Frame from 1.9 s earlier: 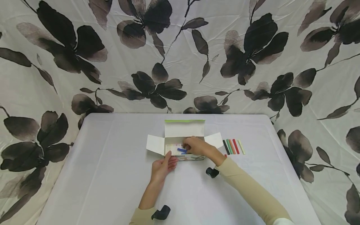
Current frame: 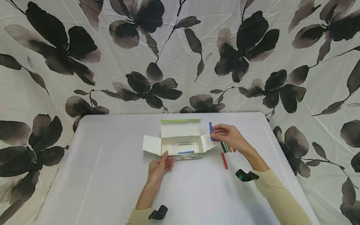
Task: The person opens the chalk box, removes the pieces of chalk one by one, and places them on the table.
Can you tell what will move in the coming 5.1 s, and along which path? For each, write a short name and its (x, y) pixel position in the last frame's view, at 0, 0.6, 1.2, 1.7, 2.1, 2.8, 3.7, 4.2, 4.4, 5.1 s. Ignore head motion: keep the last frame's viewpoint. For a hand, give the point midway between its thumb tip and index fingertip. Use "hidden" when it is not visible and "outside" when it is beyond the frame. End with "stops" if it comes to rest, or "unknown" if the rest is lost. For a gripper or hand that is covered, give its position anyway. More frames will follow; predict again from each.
dark blue chalk stick: (212, 131) (229, 136) (232, 146) (231, 156) (230, 158) stops
right hand: (206, 132) (223, 137) (227, 147) (225, 157) (224, 160) (225, 150) (212, 130) (196, 132) (192, 133) (177, 145)

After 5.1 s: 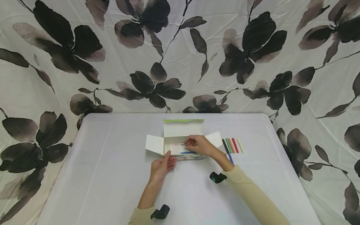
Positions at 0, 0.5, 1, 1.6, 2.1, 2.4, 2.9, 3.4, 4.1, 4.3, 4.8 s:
light blue chalk stick: (188, 153) (188, 153) (188, 153) (186, 152) (192, 144) (197, 140) (210, 135) (225, 136) (235, 147) (236, 152) (237, 161)
right hand: (180, 145) (179, 150) (181, 151) (180, 150) (183, 140) (189, 136) (204, 130) (218, 131) (228, 142) (229, 146) (230, 155)

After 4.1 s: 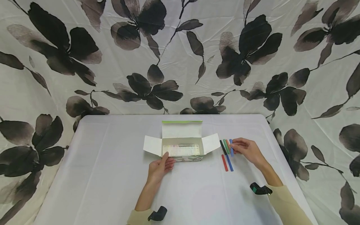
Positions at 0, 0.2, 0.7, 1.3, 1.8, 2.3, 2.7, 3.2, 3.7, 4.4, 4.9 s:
light blue chalk stick: (232, 148) (233, 153) (234, 162) (234, 164) (231, 164) stops
right hand: (226, 143) (227, 147) (228, 156) (228, 159) (228, 151) (226, 139) (221, 132) (208, 130) (192, 135) (180, 145) (178, 147)

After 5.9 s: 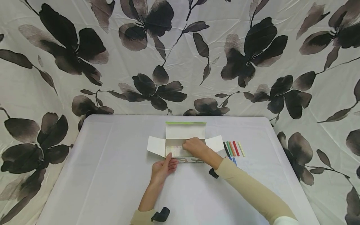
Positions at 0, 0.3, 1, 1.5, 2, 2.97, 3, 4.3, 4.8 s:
gray chalk stick: (185, 149) (188, 147) (200, 141) (211, 137) (227, 135) (242, 153) (242, 154) (242, 162) (242, 162)
right hand: (183, 148) (183, 146) (192, 139) (205, 134) (221, 133) (236, 150) (236, 151) (236, 151) (228, 136)

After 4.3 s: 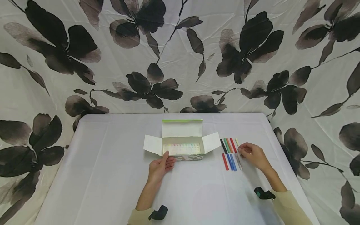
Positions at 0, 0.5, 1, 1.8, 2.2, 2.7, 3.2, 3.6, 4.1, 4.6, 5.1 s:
white chalk stick: hidden hidden hidden hidden hidden hidden hidden hidden (184, 146) (195, 139) (207, 135)
right hand: (233, 148) (224, 134) (204, 129) (180, 141) (174, 150) (175, 154) (176, 154) (177, 153) (176, 146) (186, 134) (201, 130)

